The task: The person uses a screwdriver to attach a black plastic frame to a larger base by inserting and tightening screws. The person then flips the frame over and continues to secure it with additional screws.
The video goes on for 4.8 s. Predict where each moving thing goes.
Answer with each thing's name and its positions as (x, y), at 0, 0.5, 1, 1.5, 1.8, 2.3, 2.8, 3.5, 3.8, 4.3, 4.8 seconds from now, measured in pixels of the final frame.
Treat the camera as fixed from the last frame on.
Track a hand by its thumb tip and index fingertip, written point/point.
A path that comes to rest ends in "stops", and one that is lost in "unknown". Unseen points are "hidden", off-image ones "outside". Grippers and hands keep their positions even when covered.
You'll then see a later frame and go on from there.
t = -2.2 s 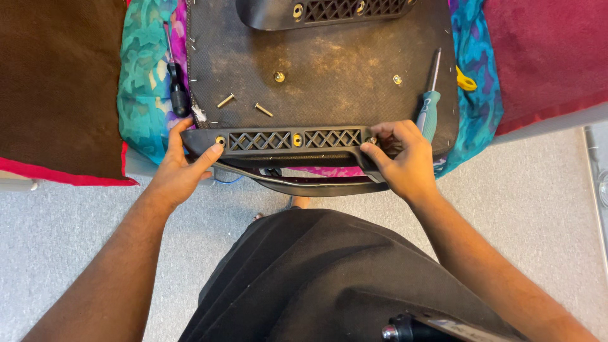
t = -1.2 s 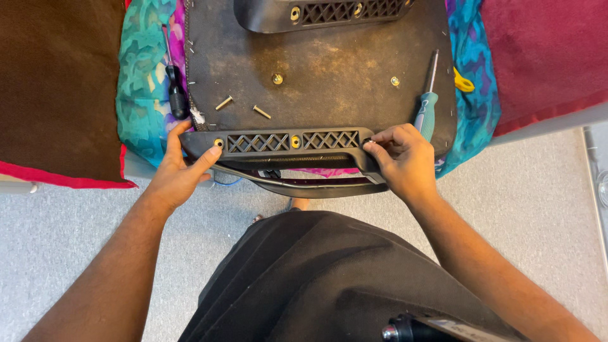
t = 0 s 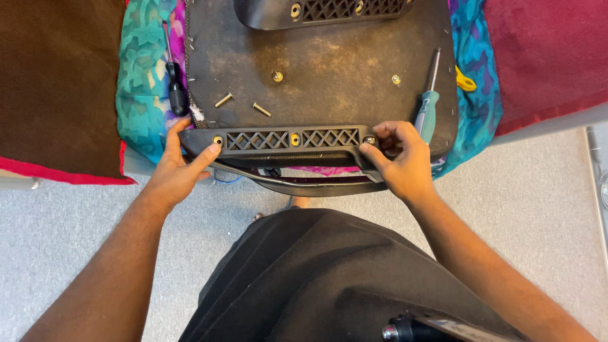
right hand: (364, 147)/(375, 136) (368, 145)/(374, 137) (366, 143)/(371, 138) (366, 142)/(376, 139) (367, 147)/(372, 138) (366, 143)/(374, 140) (364, 143)/(376, 143) (366, 141)/(377, 129) (370, 135)/(376, 127) (366, 140)/(373, 129) (367, 140)/(375, 129)

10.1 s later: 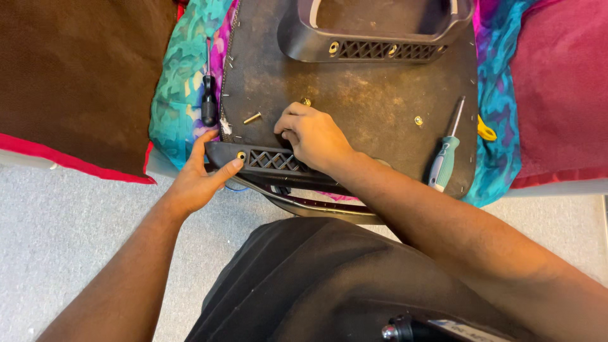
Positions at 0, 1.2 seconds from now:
metal screw: (283, 131) (318, 162)
right hand: (286, 134)/(277, 128) (320, 166)/(320, 160)

